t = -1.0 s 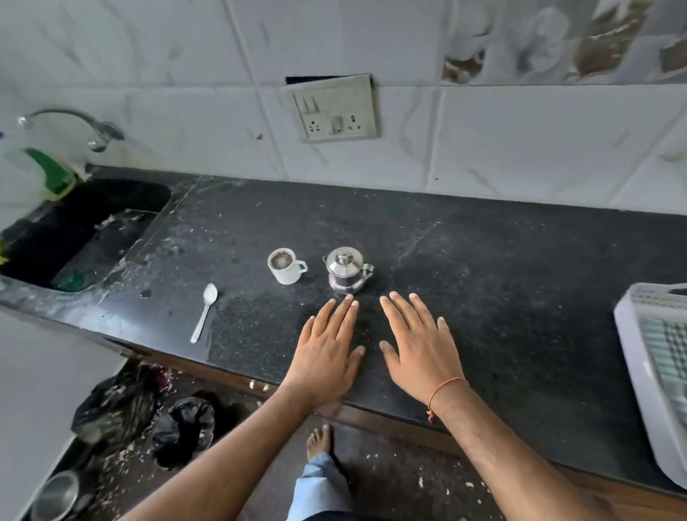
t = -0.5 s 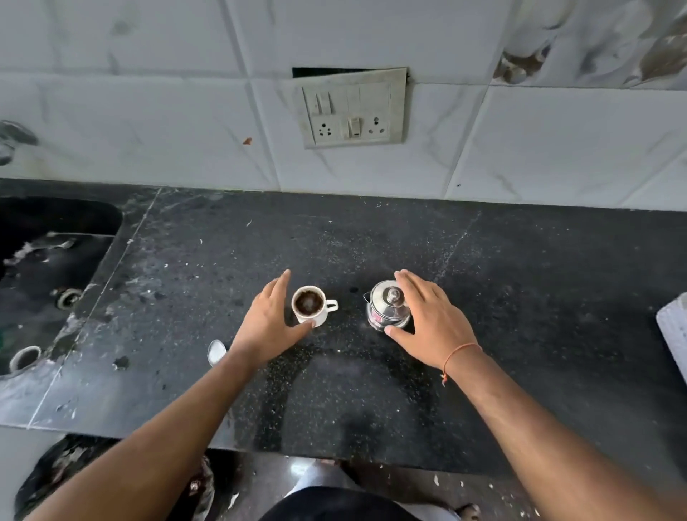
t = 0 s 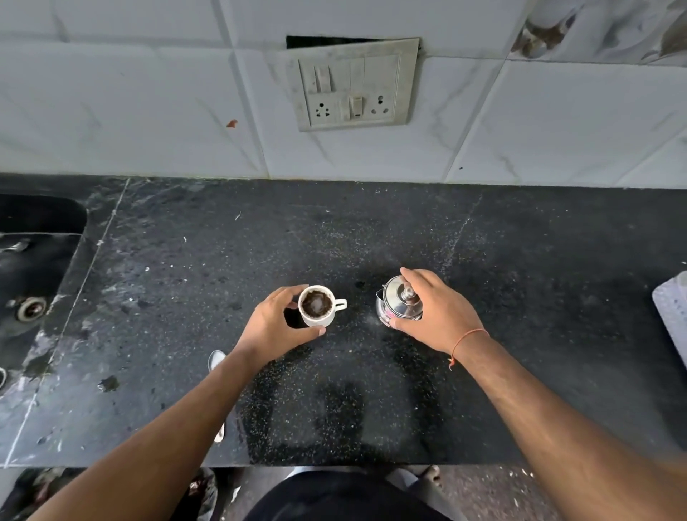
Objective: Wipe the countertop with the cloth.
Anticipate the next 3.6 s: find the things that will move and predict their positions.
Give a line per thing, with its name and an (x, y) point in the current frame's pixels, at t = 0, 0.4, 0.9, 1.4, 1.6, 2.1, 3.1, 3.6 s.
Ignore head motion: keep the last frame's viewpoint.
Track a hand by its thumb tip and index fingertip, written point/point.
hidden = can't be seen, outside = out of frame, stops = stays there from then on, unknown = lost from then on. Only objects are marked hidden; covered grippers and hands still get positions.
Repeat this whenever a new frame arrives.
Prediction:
small white cup of dark coffee: (318, 306) (319, 307) (322, 319) (326, 353) (331, 367) (341, 390) (338, 392) (338, 395)
small steel pot with knobbed lid: (400, 301) (398, 303) (399, 324) (406, 367) (407, 379) (413, 395) (418, 400) (419, 403)
left hand: (322, 334)/(313, 292) (324, 330)/(317, 297) (330, 341)/(321, 309) (334, 378)/(325, 342) (338, 393)/(329, 355) (344, 419)/(338, 373) (343, 423)/(335, 372) (348, 428)/(328, 362)
right hand: (391, 318)/(403, 266) (389, 316)/(402, 268) (390, 341)/(406, 288) (398, 389)/(412, 330) (398, 401)/(412, 340) (404, 418)/(417, 355) (406, 422)/(421, 358) (407, 432)/(429, 359)

